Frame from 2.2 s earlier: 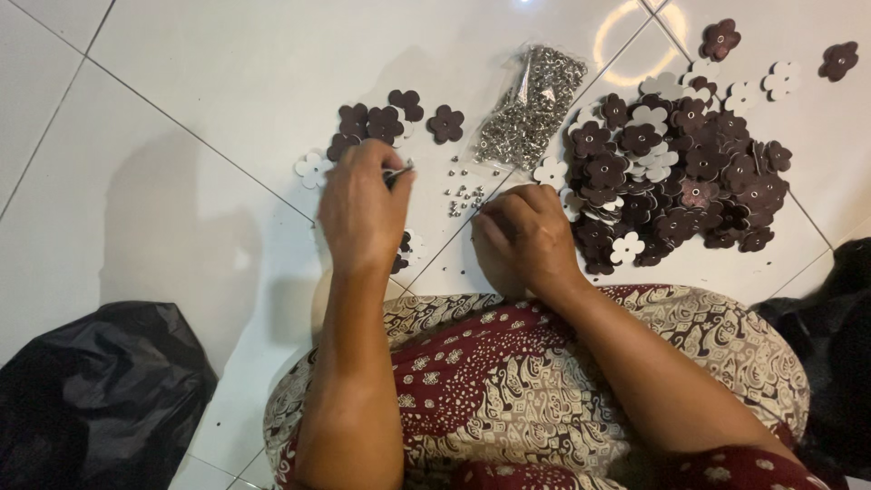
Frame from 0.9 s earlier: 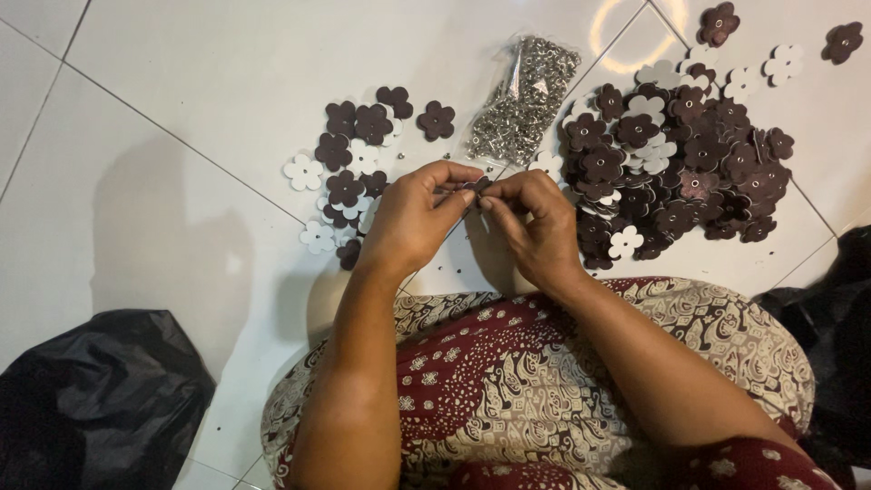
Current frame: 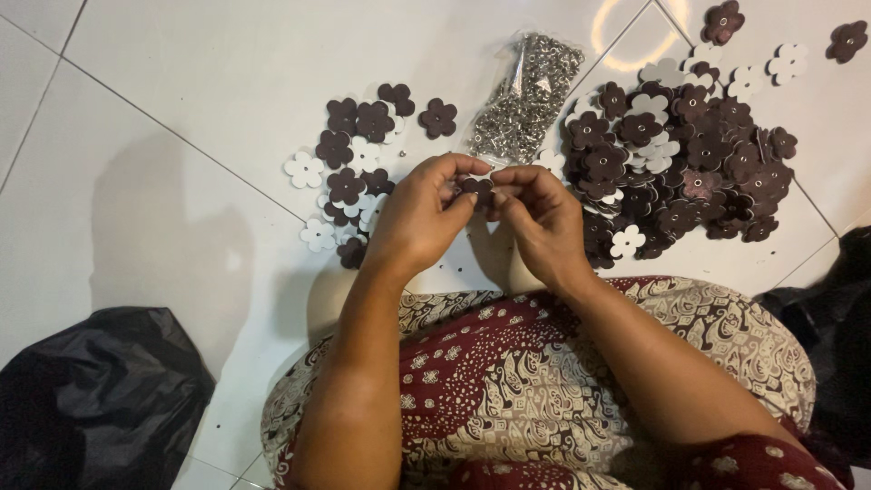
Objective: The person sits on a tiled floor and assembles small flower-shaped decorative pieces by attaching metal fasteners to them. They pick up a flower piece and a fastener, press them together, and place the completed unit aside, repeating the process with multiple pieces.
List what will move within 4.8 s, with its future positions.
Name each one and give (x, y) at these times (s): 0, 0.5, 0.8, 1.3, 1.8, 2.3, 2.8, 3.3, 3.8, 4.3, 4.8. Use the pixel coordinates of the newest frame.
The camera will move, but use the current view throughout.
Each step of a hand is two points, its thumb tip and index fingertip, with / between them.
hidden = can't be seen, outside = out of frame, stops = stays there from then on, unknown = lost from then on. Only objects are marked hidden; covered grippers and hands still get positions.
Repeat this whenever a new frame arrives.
dark brown flower piece: (476, 189) (478, 199) (560, 163) hidden hidden hidden hidden hidden hidden hidden hidden
dark brown flower piece: (346, 185) (346, 185) (346, 185) (355, 182) (442, 167) (474, 183) (479, 185) (476, 190) (478, 189) stops
left hand: (475, 197)/(484, 167) (482, 209)/(486, 178) (339, 160)/(323, 144) (361, 184)/(336, 172) (439, 165)/(429, 149) (472, 190)/(473, 167) (471, 191)/(470, 168) (469, 192)/(470, 170) (474, 193)/(476, 174) (474, 199)/(484, 189) (471, 191)/(478, 171)
right hand: (501, 197)/(498, 180) (495, 207)/(501, 193) (571, 158)/(563, 150) (521, 183)/(518, 166) (513, 191)/(505, 176) (489, 199)/(492, 185) (493, 201)/(500, 188) (498, 198)/(497, 183) (494, 202)/(494, 189) (491, 202)/(503, 178) (497, 201)/(505, 176)

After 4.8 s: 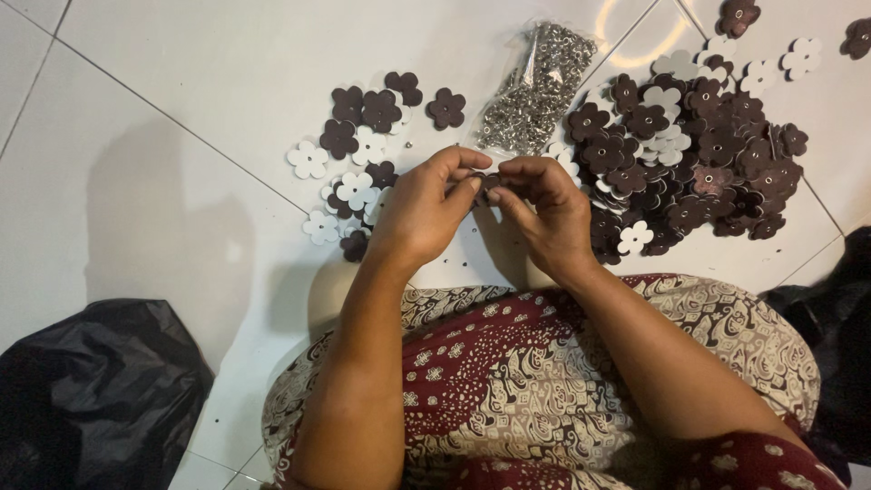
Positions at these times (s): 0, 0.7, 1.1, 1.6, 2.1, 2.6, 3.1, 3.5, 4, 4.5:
dark brown flower piece: (486, 186) (483, 186) (483, 196) (557, 159) hidden hidden hidden hidden hidden hidden
white and brown flower piece: (357, 189) (357, 189) (357, 189) (357, 189) (357, 189) (382, 138) (469, 171) (471, 171) (488, 188) (490, 187)
left hand: (473, 185)/(480, 165) (479, 185)/(483, 151) (484, 200)/(484, 159) (382, 164)/(364, 141) (372, 193)/(341, 168) (388, 151)/(370, 143) (464, 169)/(460, 153) (467, 167)/(465, 156) (478, 189)/(479, 153) (480, 183)/(485, 140)
right hand: (498, 196)/(507, 171) (506, 189)/(509, 159) (495, 207)/(506, 167) (574, 156)/(581, 121) (506, 189)/(508, 183) (494, 209)/(496, 199) (503, 203)/(503, 192) (515, 188)/(514, 184) (505, 190)/(506, 182) (499, 194)/(502, 184)

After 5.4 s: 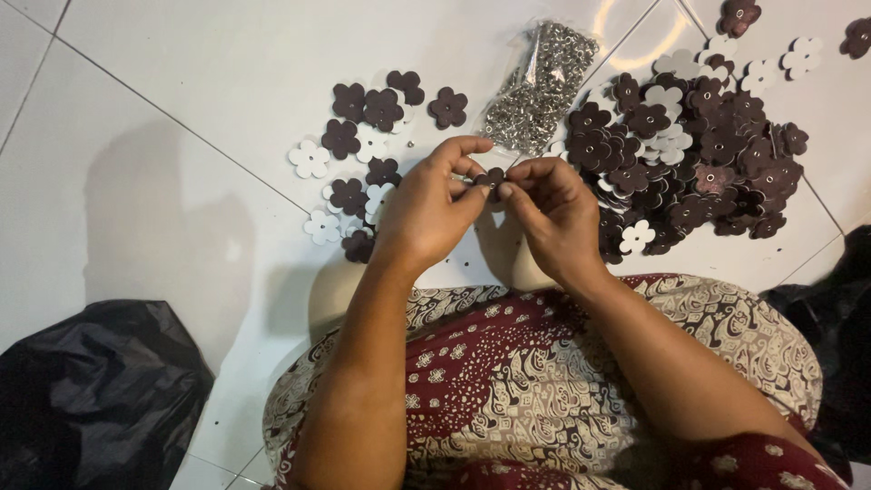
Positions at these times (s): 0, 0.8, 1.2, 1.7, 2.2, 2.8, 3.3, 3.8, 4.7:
white and brown flower piece: (491, 184) (490, 204) (586, 156) hidden hidden hidden hidden hidden hidden
white and brown flower piece: (380, 201) (380, 201) (380, 201) (380, 201) (391, 191) (479, 189) (485, 189) (494, 189) (568, 168)
left hand: (485, 191)/(484, 148) (489, 208)/(484, 179) (384, 168)/(376, 158) (404, 212)/(382, 179) (402, 198)/(385, 179) (476, 173)/(474, 172) (480, 179)/(481, 175) (489, 195)/(492, 182) (391, 182)/(383, 172)
right hand: (508, 189)/(514, 177) (500, 211)/(509, 187) (601, 158)/(608, 138) (505, 199)/(509, 187) (500, 197)/(503, 187) (491, 201)/(496, 195) (490, 203)/(498, 199) (494, 197)/(513, 182) (596, 167)/(587, 156)

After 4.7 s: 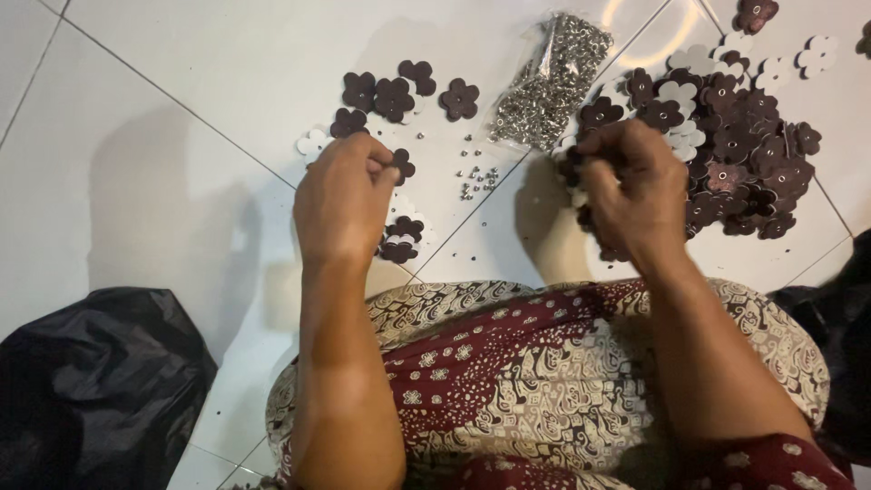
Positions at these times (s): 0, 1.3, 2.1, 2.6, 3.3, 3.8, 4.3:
dark brown flower piece: (404, 229) (464, 175) (488, 179) (492, 185) (578, 155) hidden hidden
dark brown flower piece: (354, 188) (354, 188) (354, 188) (354, 188) hidden hidden (418, 155)
left hand: (395, 176)/(387, 166) (457, 177)/(461, 158) (479, 186)/(485, 168) (484, 196)/(492, 178) (406, 184)/(397, 161) (405, 225)/(394, 183) (424, 158)/(425, 140)
right hand: (601, 165)/(593, 154) (502, 196)/(498, 184) (495, 200)/(494, 191) (502, 198)/(507, 178) (592, 154)/(585, 138) (513, 191)/(511, 178) (500, 192)/(504, 180)

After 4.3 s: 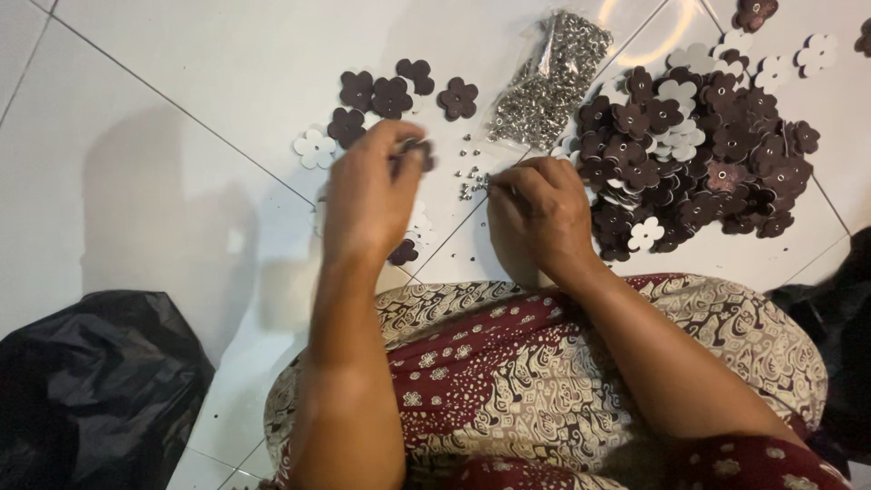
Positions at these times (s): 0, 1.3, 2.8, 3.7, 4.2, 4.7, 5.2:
dark brown flower piece: (415, 154) (491, 179) (516, 174) hidden hidden hidden hidden
dark brown flower piece: (394, 163) (394, 163) (394, 163) (394, 163) (404, 169) (447, 165) (447, 181)
left hand: (421, 157)/(422, 139) (480, 184)/(477, 129) (459, 176)/(459, 110) (402, 191)/(387, 149) (408, 180)/(393, 166) (441, 163)/(432, 138) (437, 186)/(435, 156)
right hand: (497, 191)/(502, 179) (499, 190)/(504, 178) (529, 170)/(530, 159) (493, 205)/(489, 186) (488, 203)/(484, 188) stops

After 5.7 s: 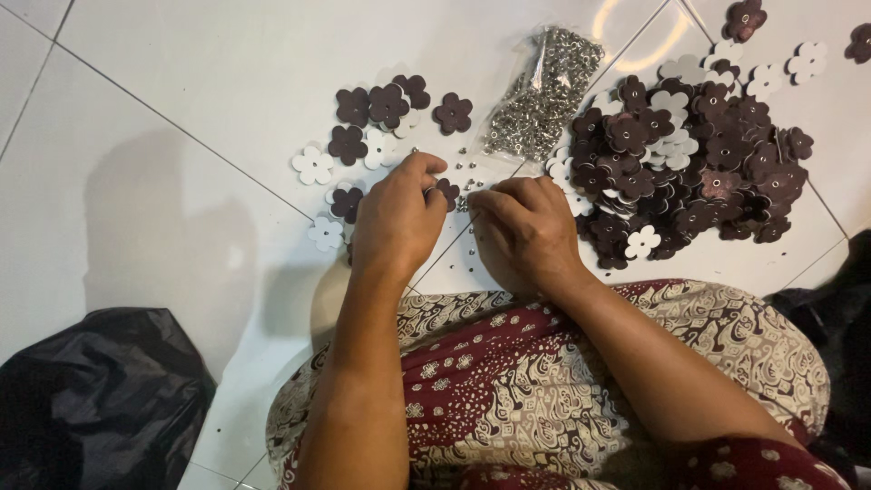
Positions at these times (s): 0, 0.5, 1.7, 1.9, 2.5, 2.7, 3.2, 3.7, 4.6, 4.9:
dark brown flower piece: (445, 195) (446, 192) (481, 197) (484, 194) (485, 194) (490, 194) (512, 182) hidden hidden hidden
left hand: (435, 194)/(436, 166) (439, 193)/(436, 165) (475, 204)/(485, 172) (474, 201)/(486, 166) (476, 199)/(481, 156) (483, 202)/(487, 153) (449, 173)/(450, 137) (401, 241)/(387, 205) (452, 184)/(446, 166) (460, 187)/(459, 170)
right hand: (480, 215)/(475, 198) (480, 216)/(475, 199) (485, 211)/(493, 190) (488, 210)/(493, 190) (500, 206)/(494, 189) (499, 207)/(497, 191) (529, 186)/(525, 172) (511, 190)/(508, 179) (482, 203)/(487, 192) (490, 197)/(492, 190)

